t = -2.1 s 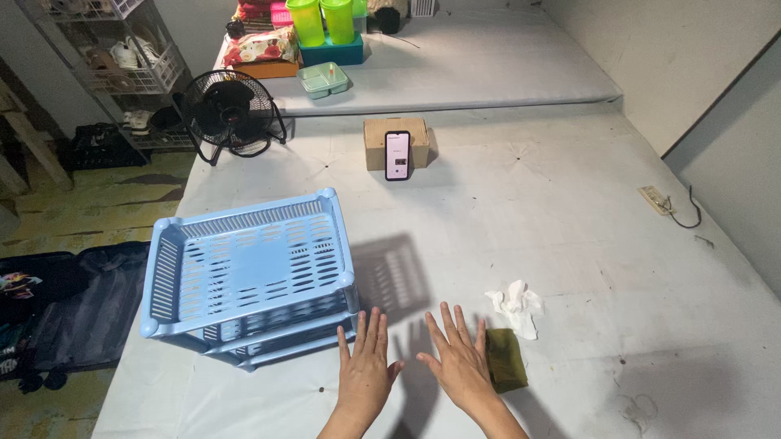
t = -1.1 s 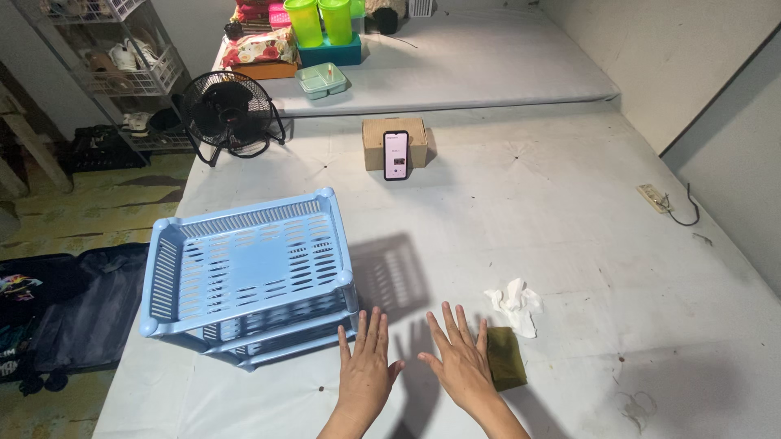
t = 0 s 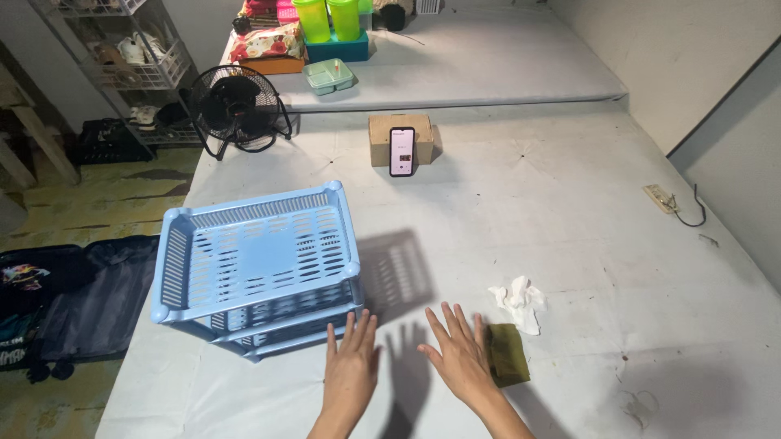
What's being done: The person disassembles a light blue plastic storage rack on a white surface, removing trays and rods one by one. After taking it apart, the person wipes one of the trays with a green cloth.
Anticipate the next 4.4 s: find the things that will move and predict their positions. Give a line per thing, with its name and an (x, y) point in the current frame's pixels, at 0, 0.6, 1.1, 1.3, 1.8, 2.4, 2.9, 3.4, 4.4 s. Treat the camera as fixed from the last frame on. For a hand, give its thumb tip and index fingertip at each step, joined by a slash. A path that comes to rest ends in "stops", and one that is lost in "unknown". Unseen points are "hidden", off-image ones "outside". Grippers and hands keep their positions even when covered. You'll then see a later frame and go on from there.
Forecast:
light blue plastic storage rack: (262, 274) (272, 277) (277, 279) (290, 279) (350, 277) (377, 276) (375, 272) (386, 264) (365, 261)
light blue plastic tray: (257, 251) (266, 252) (271, 254) (286, 255) (349, 253) (376, 251) (371, 247) (390, 236) (456, 251)
left hand: (377, 348)/(370, 317) (299, 328)/(296, 307) (296, 329)/(302, 312) (307, 329)/(314, 313) (358, 330)/(366, 313) (369, 328)/(366, 321) (357, 321)/(362, 325) (360, 307)/(352, 304) (389, 289)/(366, 287)
right hand: (420, 347)/(428, 307) (378, 308)/(379, 289) (362, 309)/(367, 299) (374, 310)/(378, 299) (424, 315)/(429, 303) (446, 312)/(459, 302) (447, 303)/(450, 300) (456, 300)/(457, 296) (453, 324)/(450, 338)

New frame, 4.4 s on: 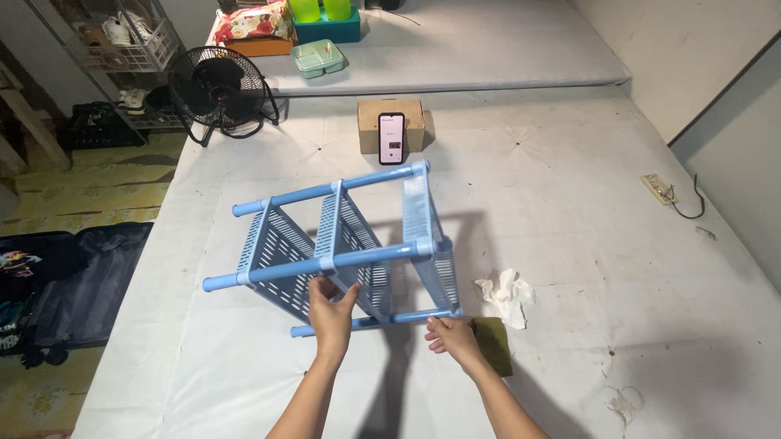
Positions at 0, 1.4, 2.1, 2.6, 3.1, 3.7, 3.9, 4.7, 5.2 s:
light blue plastic storage rack: (336, 252) (341, 269) (342, 273) (343, 273) (342, 273) (342, 268) stops
light blue plastic tray: (430, 244) (434, 272) (435, 273) (436, 273) (441, 274) stops
blue plastic rod: (378, 178) (406, 218) stops
blue plastic rod: (372, 255) (399, 300) (401, 304) (399, 304) (399, 305) (398, 297) (395, 302) stops
left hand: (358, 283)/(334, 281) (374, 320)/(365, 321) (424, 316)/(424, 298) (422, 313)/(427, 299) (423, 312)/(426, 299) (421, 299)/(421, 280) (410, 263)/(413, 250) (425, 226)/(432, 212) (423, 228)/(437, 213)
right hand: (430, 317)/(428, 330) (458, 305)/(446, 303) (444, 287)/(441, 297) (447, 289)/(445, 296) (453, 288)/(455, 299) (450, 281)/(445, 289) (456, 269)/(448, 279) (448, 227)/(448, 216) (452, 226)/(445, 217)

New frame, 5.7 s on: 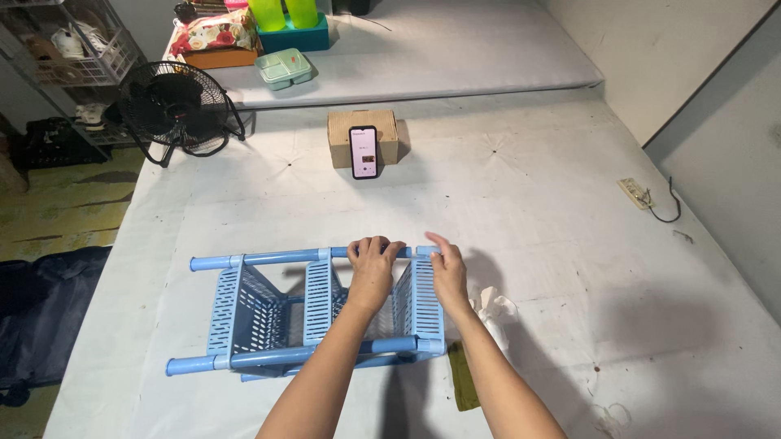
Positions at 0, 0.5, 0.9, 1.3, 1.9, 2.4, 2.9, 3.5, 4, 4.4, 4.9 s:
light blue plastic storage rack: (305, 311) (305, 311) (302, 313) (300, 312) (298, 314) stops
blue plastic rod: (372, 252) (368, 258) (367, 256) (373, 249) (395, 251) (443, 250) (449, 309) (444, 319) (447, 325) (451, 332) (451, 332)
left hand: (382, 266)/(401, 245) (379, 263)/(387, 254) (380, 259)/(381, 252) (384, 252)/(385, 240) (376, 269)/(380, 249) (382, 297)/(387, 279) (387, 308)/(389, 293) (384, 311)/(387, 297) (351, 328)/(357, 310) (315, 336)/(328, 303) (318, 329)/(328, 300)
right hand: (434, 255)/(428, 235) (425, 254)/(425, 240) (424, 254)/(421, 240) (411, 258)/(417, 235) (424, 249)/(420, 245) (472, 266)/(469, 262) (467, 319)/(467, 312) (458, 317)/(458, 303) (428, 320)/(424, 306) (380, 364)/(375, 335) (379, 354)/(375, 334)

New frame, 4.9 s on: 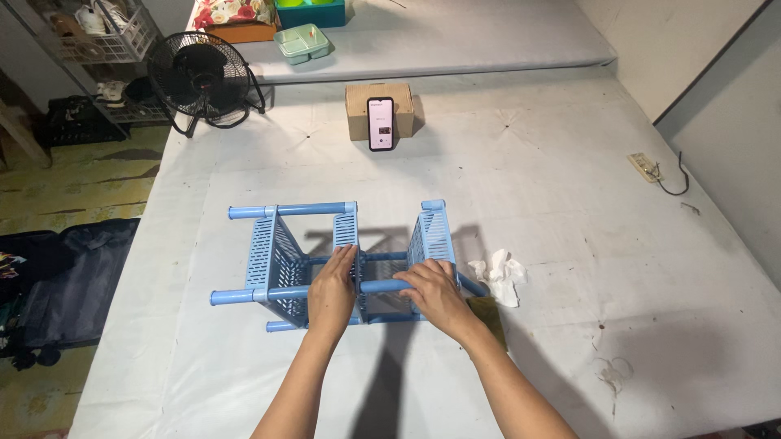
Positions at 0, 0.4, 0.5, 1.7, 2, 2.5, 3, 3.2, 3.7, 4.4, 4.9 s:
light blue plastic storage rack: (322, 265) (322, 264) (323, 264) (321, 265) (320, 264) (320, 264) (317, 264) (317, 265) (320, 263) (328, 254) (344, 246)
blue plastic rod: (400, 285) (400, 285) (401, 284) (436, 248) (471, 243) (460, 276) stops
left hand: (343, 272)/(353, 247) (344, 272)/(353, 247) (343, 272)/(353, 246) (356, 271)/(362, 248) (386, 278)/(396, 252) (396, 288)/(402, 266) (385, 298)/(391, 286) (387, 299)/(392, 287) (383, 303)/(391, 292) (368, 321)/(376, 313) (387, 326)/(391, 313)
right hand: (399, 295)/(395, 278) (405, 295)/(399, 278) (405, 294)/(400, 276) (444, 262)/(442, 243) (477, 263)/(478, 249) (469, 292)/(474, 284) (466, 293)/(468, 281) (457, 299)/(453, 280) (422, 313)/(426, 311) (427, 301)/(424, 295) (430, 277)/(427, 276)

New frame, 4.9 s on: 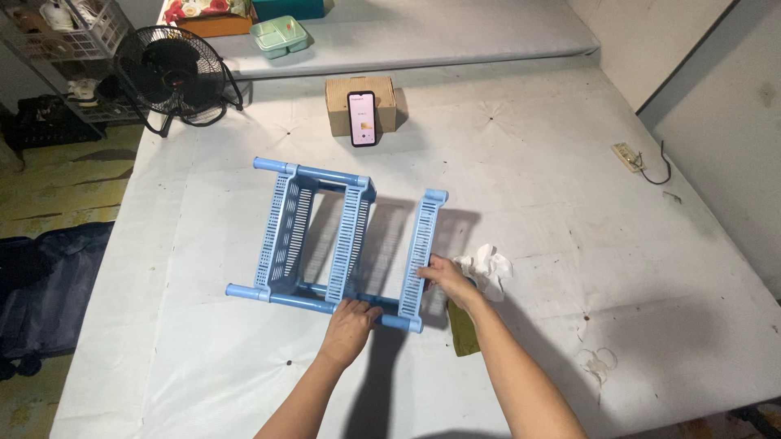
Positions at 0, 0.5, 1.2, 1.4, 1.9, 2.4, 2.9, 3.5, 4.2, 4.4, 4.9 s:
light blue plastic storage rack: (327, 244) (311, 261) (311, 261) (310, 261) (310, 260) (312, 256) (310, 260) (310, 247) (310, 270) stops
light blue plastic tray: (421, 256) (397, 244) (394, 241) (393, 241) (400, 240) (397, 237) (395, 239) (402, 235) (411, 261) (410, 259) (409, 248)
left hand: (374, 324)/(378, 310) (375, 307)/(376, 295) (393, 301)/(399, 286) (393, 303)/(402, 287) (393, 300)/(391, 288) (348, 329)/(349, 320) (343, 316)/(325, 309) (342, 288)/(309, 265) (338, 258)/(312, 242) (337, 257)/(317, 237) (407, 298)/(404, 274)
right hand: (416, 272)/(414, 271) (413, 277)/(406, 275) (410, 282)/(405, 275) (413, 281)/(408, 274) (421, 277)/(416, 272) (429, 300)/(419, 282) (413, 306)/(411, 299) (418, 274)/(412, 264) (424, 249)/(412, 245) (420, 252)/(413, 242) (421, 252)/(416, 236)

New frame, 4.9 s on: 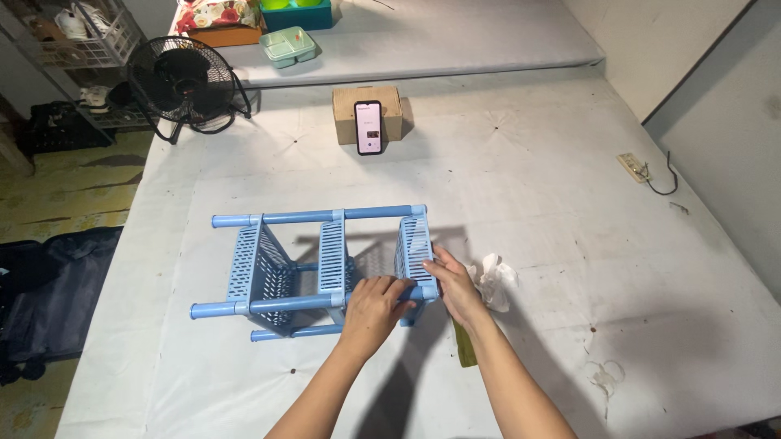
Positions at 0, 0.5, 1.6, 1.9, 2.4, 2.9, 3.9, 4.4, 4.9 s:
light blue plastic storage rack: (314, 272) (314, 266) (309, 265) (292, 270) (296, 264) (296, 261) (301, 258) (295, 270) (307, 266)
light blue plastic tray: (415, 257) (419, 247) (422, 242) (431, 243) (450, 206) (468, 217) (461, 208) stops
left hand: (412, 306)/(410, 283) (412, 291)/(417, 270) (410, 289)/(412, 271) (404, 284)/(404, 265) (410, 284)/(408, 262) (406, 281)/(406, 260) (395, 287)/(408, 254) (338, 297)/(337, 266) (362, 299)/(357, 275)
right hand: (426, 261)/(422, 245) (430, 265)/(428, 248) (434, 263)/(434, 245) (443, 263)/(443, 246) (463, 233)/(465, 213) (455, 257)/(454, 243) (431, 261)/(425, 253) (415, 254)/(402, 247) (383, 298)/(376, 271)

